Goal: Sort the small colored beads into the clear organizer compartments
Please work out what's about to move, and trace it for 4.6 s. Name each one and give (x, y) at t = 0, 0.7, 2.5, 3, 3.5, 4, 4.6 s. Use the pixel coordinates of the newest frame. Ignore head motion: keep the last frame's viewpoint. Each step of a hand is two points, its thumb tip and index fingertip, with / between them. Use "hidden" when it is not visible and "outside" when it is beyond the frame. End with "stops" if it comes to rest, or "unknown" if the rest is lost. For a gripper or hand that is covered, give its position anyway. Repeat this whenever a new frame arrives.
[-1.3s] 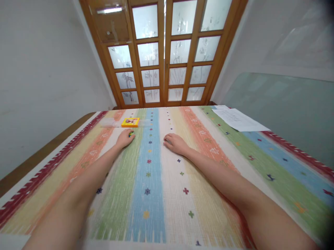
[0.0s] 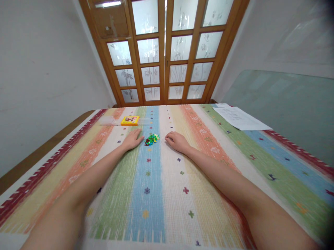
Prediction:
yellow hinged plastic box: (130, 121) (130, 121) (154, 122) (170, 123) stops
clear hinged plastic box: (145, 122) (145, 122) (169, 123) (185, 124) stops
small clear box with white label: (117, 122) (117, 122) (140, 123) (154, 124) stops
clear hinged plastic box: (107, 120) (107, 120) (131, 121) (144, 121) (136, 119) (133, 124) (132, 123)
left hand: (144, 137)/(142, 131) (158, 142)/(159, 135) (132, 122)/(129, 118) (148, 124)/(144, 117) (136, 123)/(135, 114) (131, 127)/(132, 118) (157, 130)/(157, 119)
right hand: (166, 139)/(166, 140) (166, 139)/(166, 140) (174, 127)/(174, 124) (191, 128)/(190, 124) (189, 128)/(190, 122) (185, 129)/(185, 123) (191, 124)/(191, 121)

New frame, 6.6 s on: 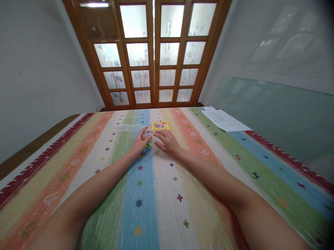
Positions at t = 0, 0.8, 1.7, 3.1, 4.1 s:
clear hinged plastic box: (151, 136) (177, 127) stops
left hand: (151, 136)/(149, 127) (149, 137)/(147, 127) (151, 143)/(153, 137) (157, 144)/(157, 140) (157, 137)/(156, 137)
right hand: (155, 143)/(152, 136) (178, 133)/(177, 133) (162, 132)/(158, 125) (175, 134)/(174, 134) (172, 133)/(171, 133)

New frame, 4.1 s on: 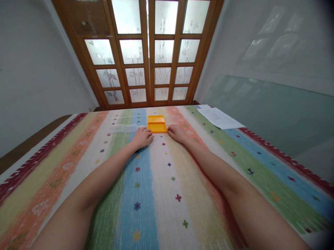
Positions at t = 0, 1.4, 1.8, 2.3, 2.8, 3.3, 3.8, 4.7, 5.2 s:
clear hinged plastic box: (130, 128) (131, 128) (146, 133) (152, 134) (159, 136) (133, 125) stops
left hand: (154, 136)/(153, 137) (141, 132)/(142, 124) (149, 134)/(148, 129) (155, 132)/(152, 126) (155, 139)/(158, 127) (139, 130)/(139, 122) (140, 132)/(140, 130) (145, 131)/(145, 131) (147, 132)/(147, 132)
right hand: (169, 131)/(168, 132) (167, 130)/(168, 131) (158, 133)/(156, 130) (157, 135)/(155, 133) (164, 127)/(161, 127) (164, 129)/(161, 125) (162, 131)/(159, 130) (168, 131)/(167, 132) (168, 131)/(167, 132)

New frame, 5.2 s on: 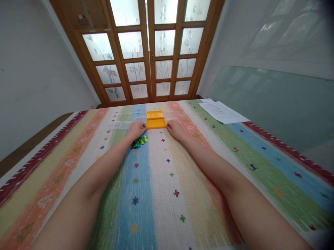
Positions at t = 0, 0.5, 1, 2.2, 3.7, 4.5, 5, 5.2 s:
left hand: (146, 129)/(147, 129) (146, 128)/(147, 129) (140, 129)/(142, 129) (140, 129)/(143, 128) (149, 134)/(145, 126) (135, 131)/(136, 120) (126, 130)/(124, 122) (124, 131)/(124, 126)
right hand: (168, 127)/(167, 128) (167, 126)/(167, 128) (166, 127)/(164, 124) (164, 128)/(163, 128) (152, 134)/(147, 131) (160, 123)/(157, 124) (160, 125)/(157, 126) (160, 126)/(157, 127)

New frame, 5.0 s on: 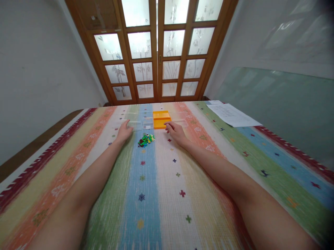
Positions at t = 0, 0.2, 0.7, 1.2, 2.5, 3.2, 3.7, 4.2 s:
clear hinged plastic box: (124, 124) (124, 124) (124, 125) (123, 124) (153, 130) (161, 134) (121, 122) (119, 123)
left hand: (133, 128)/(131, 120) (131, 129)/(131, 124) (132, 129)/(134, 128) (125, 126)/(126, 121) (159, 135)/(155, 121) (152, 139)/(159, 128) (121, 126)/(119, 120) (116, 126)/(116, 126)
right hand: (167, 125)/(164, 126) (167, 125)/(164, 126) (165, 127)/(163, 128) (166, 127)/(163, 129) (160, 132)/(156, 129) (169, 124)/(165, 124) (169, 124)/(166, 125) (166, 127)/(164, 128)

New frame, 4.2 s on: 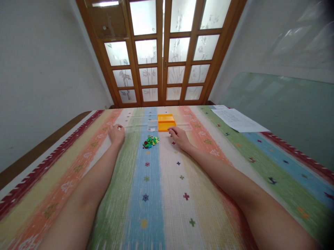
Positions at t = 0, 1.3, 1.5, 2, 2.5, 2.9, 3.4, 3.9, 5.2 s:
pile of small colored beads: (151, 142) (151, 142) (151, 142) (151, 142) (154, 143) stops
left hand: (122, 128)/(122, 128) (130, 132)/(131, 130) (131, 132)/(131, 130) (138, 132)/(139, 131) (161, 150)/(164, 141) (161, 149)/(164, 139) (154, 142)/(156, 137) (153, 141)/(154, 140) (152, 140)/(153, 141)
right hand: (171, 130)/(168, 131) (176, 128)/(173, 128) (183, 128)/(180, 126) (181, 130)/(179, 128) (174, 131)/(171, 129) (170, 134)/(168, 133) (161, 148)/(156, 144) (166, 138)/(162, 139) (167, 138)/(164, 138)

